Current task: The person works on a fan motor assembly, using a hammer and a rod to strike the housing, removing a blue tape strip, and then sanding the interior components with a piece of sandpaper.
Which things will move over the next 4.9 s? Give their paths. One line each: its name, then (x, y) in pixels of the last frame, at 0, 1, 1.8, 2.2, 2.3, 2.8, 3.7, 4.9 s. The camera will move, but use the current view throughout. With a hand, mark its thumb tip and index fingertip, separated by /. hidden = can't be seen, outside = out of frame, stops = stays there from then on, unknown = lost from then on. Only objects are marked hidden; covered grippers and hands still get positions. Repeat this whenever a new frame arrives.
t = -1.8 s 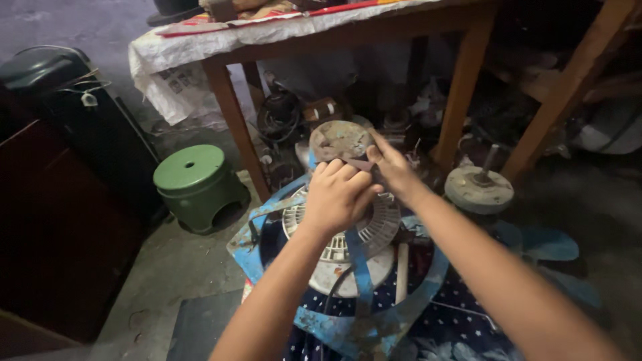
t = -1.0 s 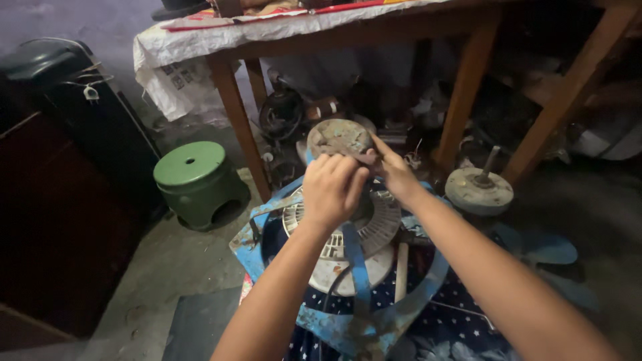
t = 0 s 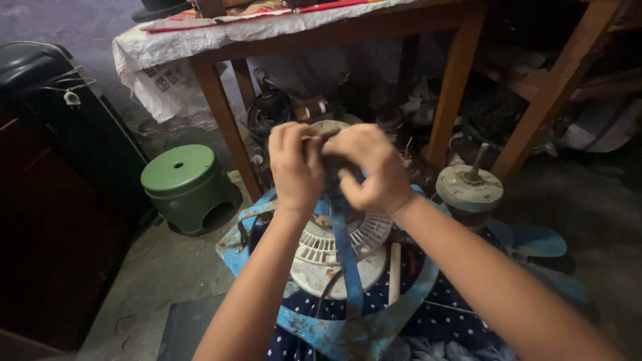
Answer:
rolled brown sandpaper: (323, 140) (324, 148) (334, 160) (333, 152) (338, 151) (296, 144) (306, 149) (302, 148)
grey wire brush: hidden hidden hidden hidden hidden (486, 269) (486, 269) (350, 137)
left hand: (318, 142)/(316, 135) (342, 182)/(298, 123) (343, 186)/(302, 125) (355, 176)/(327, 121) (357, 165)/(343, 126) (304, 147)/(297, 136) (315, 155)/(308, 145) (340, 180)/(292, 123)
right hand: (347, 168)/(339, 140) (328, 155)/(333, 142) (331, 176)/(338, 158) (338, 147)/(336, 147) (352, 144)/(344, 141) (505, 277)/(507, 259) (498, 274)/(485, 237) (387, 167)/(352, 131)

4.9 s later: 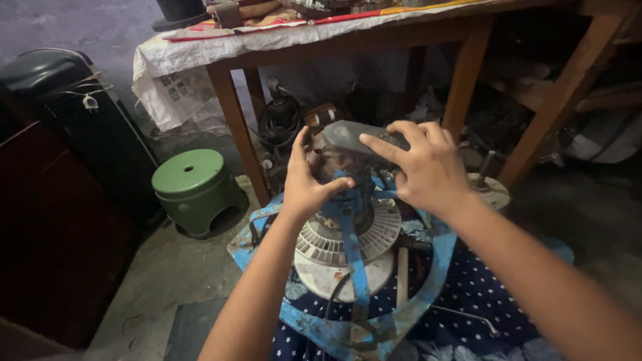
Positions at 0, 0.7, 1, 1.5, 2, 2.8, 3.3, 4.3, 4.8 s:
grey wire brush: (369, 139) (355, 124) (361, 135) (358, 147) (340, 117) (336, 118) (372, 140) (365, 136) (368, 116)
left hand: (352, 184)/(306, 128) (355, 184)/(314, 136) (354, 185)/(322, 139) (354, 184)/(324, 138) (355, 184)/(321, 139) (355, 184)/(316, 140) (358, 186)/(327, 137) stops
right hand: (398, 171)/(365, 136) (389, 152)/(344, 119) (398, 165)/(350, 131) (405, 183)/(351, 138) (364, 146)/(324, 107) (358, 162)/(320, 109) (409, 181)/(362, 133) (400, 173)/(346, 130) (397, 145)/(351, 108)

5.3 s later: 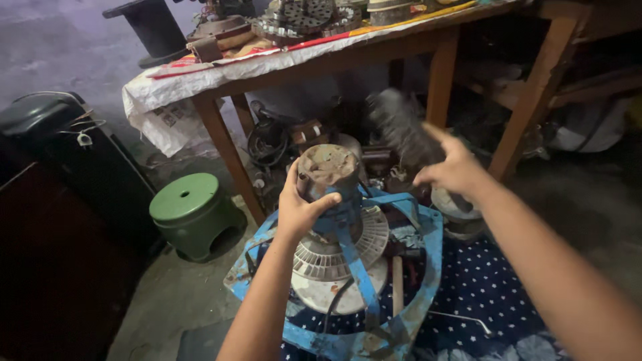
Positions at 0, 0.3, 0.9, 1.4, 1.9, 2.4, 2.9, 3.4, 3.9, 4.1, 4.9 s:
rolled brown sandpaper: (288, 170) (281, 167) (306, 149) (298, 156) (294, 159) (295, 155) (296, 156) (298, 154) (292, 154) (275, 167) hidden
grey wire brush: (406, 130) (402, 120) (378, 182) (364, 215) (371, 175) (369, 183) (364, 152) (351, 141) (350, 143) (337, 163) (270, 157)
fan motor assembly with blue frame: (332, 204) (329, 196) (332, 195) (329, 199) (318, 197) (320, 194) (323, 201) (331, 204) (323, 208) (317, 221) (317, 221)
left hand: (335, 196)/(305, 157) (293, 161)/(289, 155) (316, 164)/(312, 151) (318, 167)/(304, 156) (313, 167)/(301, 156) (314, 166)/(302, 155) (314, 169)/(302, 157) (309, 169)/(300, 158) (295, 167)/(291, 159) (273, 169)/(275, 167) (280, 146)/(275, 145)
right hand: (419, 181)/(417, 126) (419, 160)/(409, 108) (374, 204)/(371, 164) (357, 238)/(380, 187) (368, 196)/(358, 161) (374, 204)/(375, 163) (372, 187)/(375, 135) (367, 183)/(360, 123) (375, 187)/(359, 126) (377, 193)/(329, 143) (315, 208)/(294, 140)

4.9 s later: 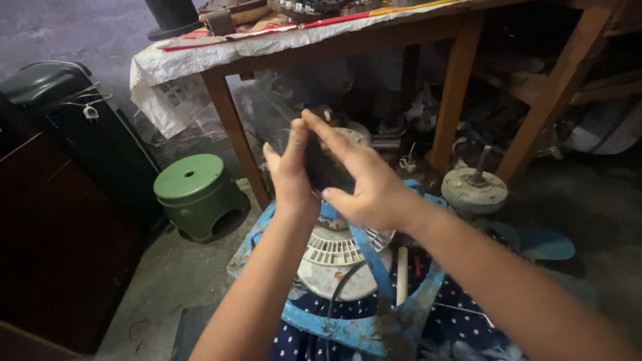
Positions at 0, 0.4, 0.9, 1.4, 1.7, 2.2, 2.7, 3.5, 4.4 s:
rolled brown sandpaper: hidden hidden (331, 126) (341, 120) (342, 124) (339, 124) (342, 125) stops
grey wire brush: (286, 135) (290, 156) (283, 146) (307, 153) (294, 188) (308, 164) (298, 162) (306, 162) (296, 162)
fan motor assembly with blue frame: (336, 206) (336, 206) (336, 206) (342, 186) (336, 186) stops
left hand: (297, 125)/(290, 124) (264, 141)/(303, 133) (282, 149)/(263, 128) (323, 171)/(293, 135) (310, 168)/(280, 146) (320, 164)/(288, 133) (304, 150)/(287, 129) (318, 179)/(283, 140) (311, 153)/(283, 141)
right hand: (331, 190)/(312, 117) (327, 173)/(319, 150) (355, 145)/(349, 126) (360, 133)/(353, 127) stops

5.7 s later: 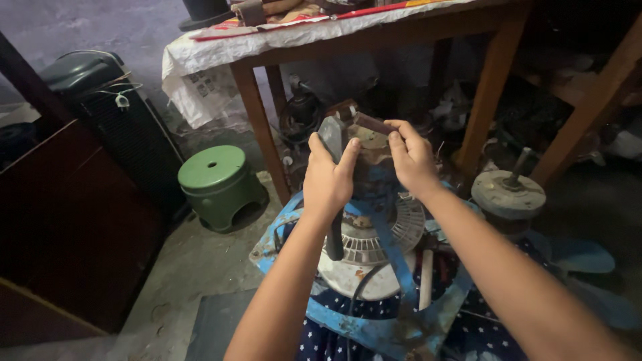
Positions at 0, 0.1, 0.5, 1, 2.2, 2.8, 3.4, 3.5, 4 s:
rolled brown sandpaper: (373, 124) (372, 125) (373, 129) (375, 128) (386, 133) (379, 155) (381, 147) (381, 143) (392, 147)
grey wire brush: (333, 170) (328, 169) (313, 161) (333, 165) (291, 160) (355, 224) (375, 246) (374, 247) (392, 274)
left hand: (355, 141)/(314, 133) (349, 141)/(310, 135) (336, 141)/(294, 133) (353, 145)/(323, 127) (310, 161)/(276, 152) (342, 256)/(373, 211) (352, 279)/(373, 238) (347, 274)/(367, 240) (364, 306)/(406, 257)
right hand: (392, 133)/(385, 125) (391, 134)/(385, 125) (392, 136)/(387, 124) (392, 135)/(386, 123) (405, 136)/(392, 124) (398, 155)/(380, 143) (390, 148)/(381, 137) (391, 145)/(382, 135) (403, 150)/(392, 141)

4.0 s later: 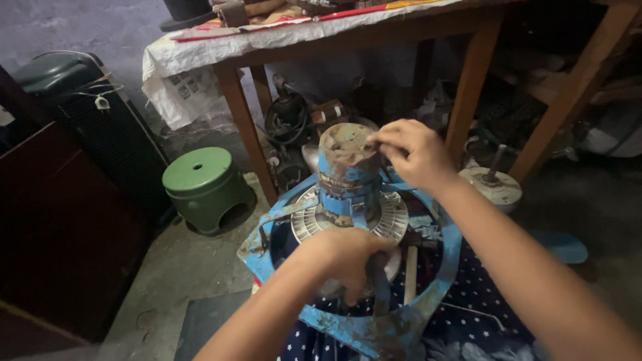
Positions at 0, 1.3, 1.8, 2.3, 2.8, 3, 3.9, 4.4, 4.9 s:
rolled brown sandpaper: (373, 144) (357, 153) (360, 149) (374, 136) (367, 145) (363, 147) (365, 148) (359, 153) (389, 133)
left hand: (348, 301)/(389, 252) (353, 192)/(330, 179) (358, 191)/(338, 134) (367, 188)/(331, 132) (370, 181)/(328, 135) (368, 180)/(326, 136) (368, 179)/(328, 133) (364, 182)/(328, 136) (358, 182)/(322, 127)
right hand: (384, 148)/(373, 139) (371, 148)/(360, 142) (371, 148)/(359, 143) (384, 135)/(370, 132) (375, 142)/(362, 141) (371, 145)/(359, 142) (374, 145)/(362, 141) (375, 148)/(362, 149) (390, 137)/(382, 129)

